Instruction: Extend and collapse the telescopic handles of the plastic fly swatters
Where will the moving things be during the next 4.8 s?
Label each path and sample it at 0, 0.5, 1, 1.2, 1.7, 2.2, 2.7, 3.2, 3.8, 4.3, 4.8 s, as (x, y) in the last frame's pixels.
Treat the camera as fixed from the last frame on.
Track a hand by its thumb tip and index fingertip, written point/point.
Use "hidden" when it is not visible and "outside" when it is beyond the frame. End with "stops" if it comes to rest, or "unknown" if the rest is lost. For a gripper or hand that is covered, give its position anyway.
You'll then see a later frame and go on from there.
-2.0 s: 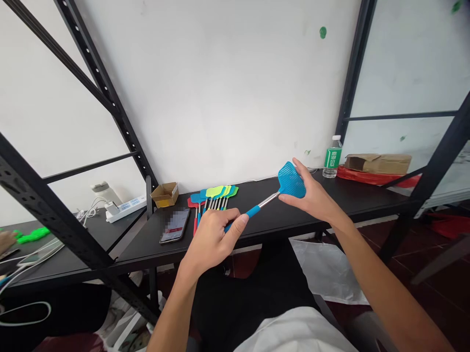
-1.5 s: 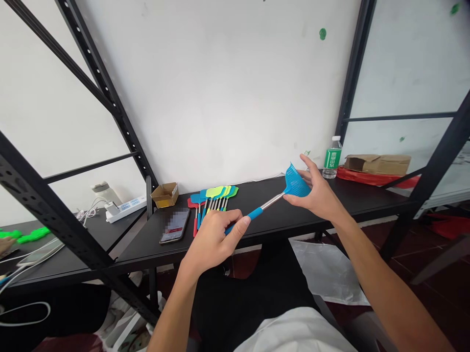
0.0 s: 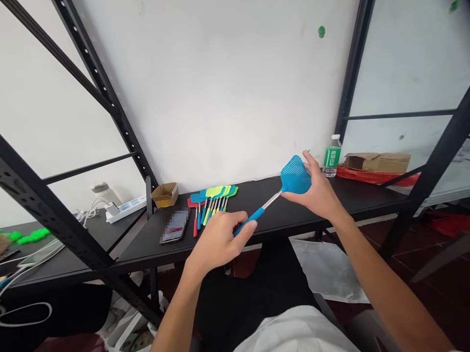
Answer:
blue fly swatter: (280, 193) (267, 187) (261, 188) (268, 192) (290, 187) (296, 189) (295, 187) stops
green fly swatter: hidden hidden hidden hidden hidden hidden hidden (232, 202) (274, 217) (269, 212) (268, 207)
left hand: (255, 222)/(237, 236) (262, 213)/(251, 229) (261, 210)/(260, 226) (256, 208)/(256, 222) (247, 212)/(243, 210) (244, 218)/(235, 211) (241, 219)/(232, 212) (236, 223)/(235, 216) (241, 233)/(252, 223) (242, 230)/(250, 221) (240, 226)/(249, 218)
right hand: (285, 193)/(305, 152) (273, 195)/(277, 172) (265, 214)/(251, 207) (274, 208)/(261, 201) (290, 195)/(289, 183) (300, 192)/(305, 184) (296, 192)/(298, 185) (292, 194)/(294, 186) (290, 194)/(291, 187) (288, 196)/(288, 191) (287, 195)/(286, 190)

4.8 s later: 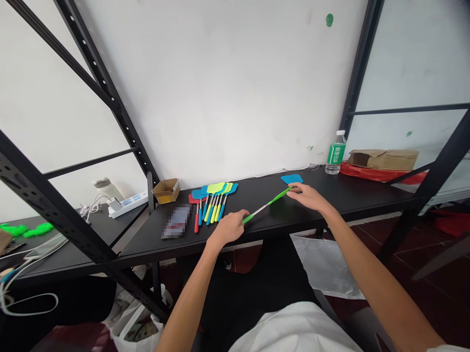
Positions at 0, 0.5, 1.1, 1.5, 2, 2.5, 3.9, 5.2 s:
green fly swatter: (269, 203) (270, 205) (263, 203) (257, 196) (269, 196) (268, 200) (271, 204) (268, 205)
left hand: (241, 222)/(250, 215) (238, 222)/(249, 213) (249, 219)/(248, 216) (246, 213)/(246, 218) (250, 218)/(250, 213) (256, 214)/(254, 213) (259, 215)/(259, 230) (263, 219)/(259, 226)
right hand: (288, 192)/(287, 187) (289, 196)/(287, 190) (281, 203)/(279, 201) (277, 204)/(274, 204) (272, 195)/(270, 200) (268, 200)/(265, 201) (268, 199)/(277, 209) (266, 201)/(275, 212)

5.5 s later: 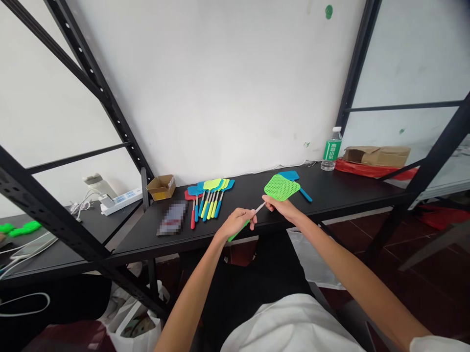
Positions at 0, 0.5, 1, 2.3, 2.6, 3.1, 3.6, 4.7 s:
left hand: (256, 209)/(257, 225) (259, 214)/(256, 222) (260, 218)/(257, 219) (256, 211)/(257, 224) (260, 216)/(254, 227) (259, 216)/(258, 228) (256, 210)/(258, 225) (260, 217)/(255, 218)

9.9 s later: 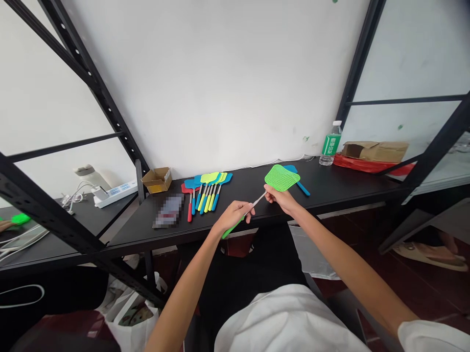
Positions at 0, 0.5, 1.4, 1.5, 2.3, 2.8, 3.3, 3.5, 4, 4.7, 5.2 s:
right hand: (265, 186)/(267, 193) (265, 186)/(268, 193) (265, 186)/(267, 193) (265, 186)/(267, 193) (265, 185)/(268, 192) (266, 185)/(268, 192) (266, 185)/(269, 192) (266, 185)/(268, 192) (266, 185)/(269, 193) (260, 191)/(262, 200) (260, 191)/(258, 197)

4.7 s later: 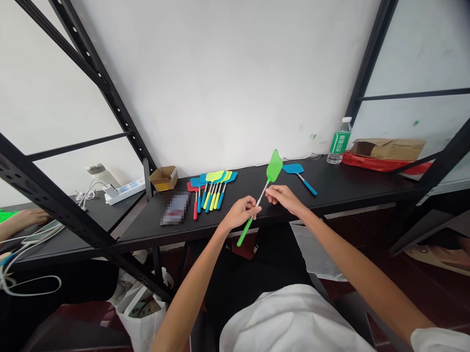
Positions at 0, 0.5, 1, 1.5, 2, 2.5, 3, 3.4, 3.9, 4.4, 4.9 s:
green fly swatter: (265, 188) (267, 190) (267, 192) (267, 191) (267, 190) (267, 191) (266, 191) (268, 189) (273, 187) stops
right hand: (266, 190)/(267, 198) (266, 189)/(264, 195) (266, 189)/(264, 197) (266, 189)/(264, 197) (266, 190)/(264, 198) (265, 190)/(264, 198) (265, 190)/(264, 198) (267, 187)/(265, 196) (274, 182)/(271, 188) (269, 186)/(267, 196) (273, 181)/(269, 192)

